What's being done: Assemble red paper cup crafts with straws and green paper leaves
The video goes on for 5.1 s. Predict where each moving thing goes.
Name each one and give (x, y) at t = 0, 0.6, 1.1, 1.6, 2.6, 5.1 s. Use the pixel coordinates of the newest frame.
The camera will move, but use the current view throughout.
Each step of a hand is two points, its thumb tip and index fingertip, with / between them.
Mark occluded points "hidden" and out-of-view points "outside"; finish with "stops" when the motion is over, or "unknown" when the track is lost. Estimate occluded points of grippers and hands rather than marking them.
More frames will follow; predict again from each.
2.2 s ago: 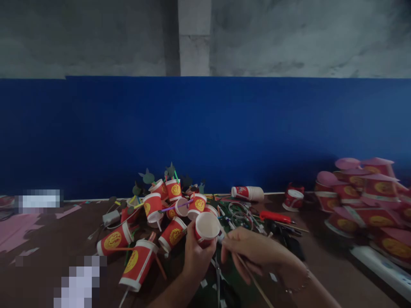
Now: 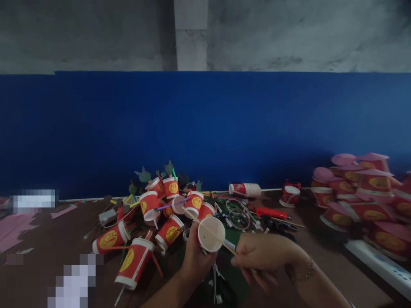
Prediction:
red paper cup with punched holes: (211, 234) (231, 265) (216, 255) (213, 242) (209, 246) (208, 235)
wooden stick: (222, 241) (228, 260) (233, 215) (260, 221) (235, 223) (196, 253)
left hand: (216, 246)/(207, 224) (239, 288)/(235, 247) (227, 271)/(217, 237) (222, 252)/(208, 225) (219, 260)/(205, 228) (219, 248)/(201, 221)
right hand: (227, 262)/(251, 283) (213, 227)/(221, 237) (235, 197)/(238, 207) (249, 193)/(243, 187) (221, 230)/(227, 231) (223, 216)/(223, 204)

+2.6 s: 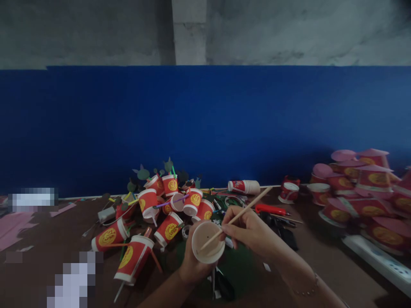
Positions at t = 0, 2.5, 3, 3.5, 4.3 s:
red paper cup with punched holes: (208, 242) (207, 231) (203, 225) (202, 225) (208, 233)
wooden stick: (234, 220) (195, 250) hidden hidden (256, 204)
left hand: (218, 256)/(204, 225) (217, 244)/(200, 218) (215, 235)/(201, 217) (212, 236)/(198, 217) (211, 238)/(198, 218)
right hand: (220, 226)/(226, 228) (222, 213)/(222, 201) unknown

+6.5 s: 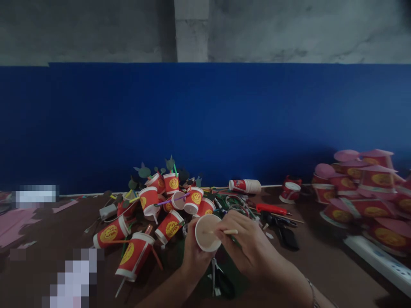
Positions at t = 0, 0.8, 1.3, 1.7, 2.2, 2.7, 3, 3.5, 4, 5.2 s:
red paper cup with punched holes: (208, 233) (189, 224) (177, 219) (200, 240) (220, 242) (219, 243) (219, 235) (220, 233) (222, 238) (221, 251)
wooden stick: (223, 232) hidden hidden (284, 220) (269, 240) (272, 248) (258, 261) (258, 259) (256, 253) (255, 261)
left hand: (216, 242)/(202, 220) (192, 228)/(191, 221) (187, 228)/(186, 225) (215, 252)/(209, 236) (226, 262)/(220, 228) (221, 253)/(208, 221) (222, 244)/(213, 221) (212, 236)/(214, 226) (208, 225)/(215, 225) (212, 226)/(218, 235)
right hand: (221, 233)/(217, 242) (223, 246)/(219, 255) (258, 220)/(258, 226) (224, 220)/(216, 209) (220, 227)/(212, 224) (225, 227)/(214, 227) (227, 221)/(217, 222) (229, 220)/(219, 221) (229, 223)/(219, 225) (226, 234)/(214, 238)

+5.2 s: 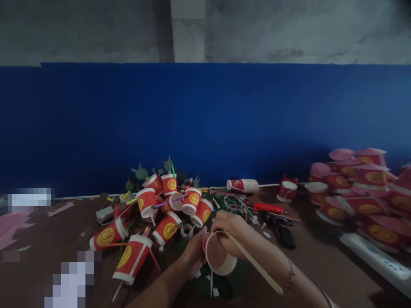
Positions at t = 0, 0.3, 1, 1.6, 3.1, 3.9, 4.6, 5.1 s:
red paper cup with punched holes: (219, 252) (220, 256) (220, 256) (211, 244) (205, 239) (208, 230) stops
wooden stick: (252, 261) (254, 265) (249, 259) hidden (227, 226) (251, 200) (198, 228) (195, 229)
left hand: (210, 226)/(216, 235) (213, 228)/(217, 238) (214, 230)/(218, 237) (203, 220)/(211, 223) (196, 218)/(203, 222) (198, 219)/(213, 234) stops
right hand: (223, 235)/(212, 239) (222, 238)/(209, 243) (221, 239)/(208, 242) (220, 214)/(216, 214) (209, 244)/(209, 254) (232, 196)/(233, 220) (212, 238)/(213, 244) (214, 239)/(210, 241)

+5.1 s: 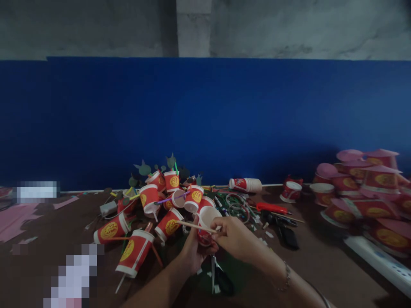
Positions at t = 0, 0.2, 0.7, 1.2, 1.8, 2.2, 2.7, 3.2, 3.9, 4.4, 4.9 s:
wooden stick: (197, 227) (199, 226) (199, 226) (202, 224) (216, 199) (218, 196) (218, 196) (223, 193) (199, 226) (217, 214) (239, 205)
left hand: (201, 217)/(213, 230) (200, 217)/(211, 227) (198, 215)/(209, 225) (200, 216)/(209, 225) (212, 233)/(198, 218) (211, 232)/(199, 218) (210, 230)/(198, 216) (213, 223)/(213, 219) (206, 219)/(215, 223) (208, 220)/(210, 216) (213, 242)/(205, 218)
right hand: (216, 237)/(212, 239) (216, 240)/(212, 240) (216, 237)/(211, 240) (212, 235)/(218, 239) (220, 221)/(231, 226) (224, 224)/(228, 227) (221, 219)/(228, 225) (220, 205)/(222, 212) (221, 237)/(206, 214) (216, 225)/(211, 209) (241, 216)/(236, 217)

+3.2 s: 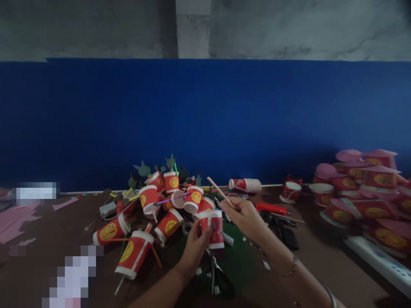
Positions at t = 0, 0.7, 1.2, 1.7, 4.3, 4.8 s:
red paper cup with punched holes: (211, 228) (210, 226) (212, 227) (210, 229) (198, 241) (198, 241)
wooden stick: (222, 193) (198, 226) (216, 215) (238, 205) (231, 231) (231, 231)
bunch of pink and pale blue straws: hidden hidden hidden hidden (224, 181) (226, 173)
left hand: (212, 224)/(213, 220) (205, 219)/(214, 224) (207, 221)/(209, 216) (213, 243)/(205, 218) unknown
right hand: (219, 205)/(221, 212) (221, 238)/(205, 215) (216, 226)/(211, 210) (240, 216)/(236, 217) (225, 182)/(224, 184) (228, 175)/(227, 177)

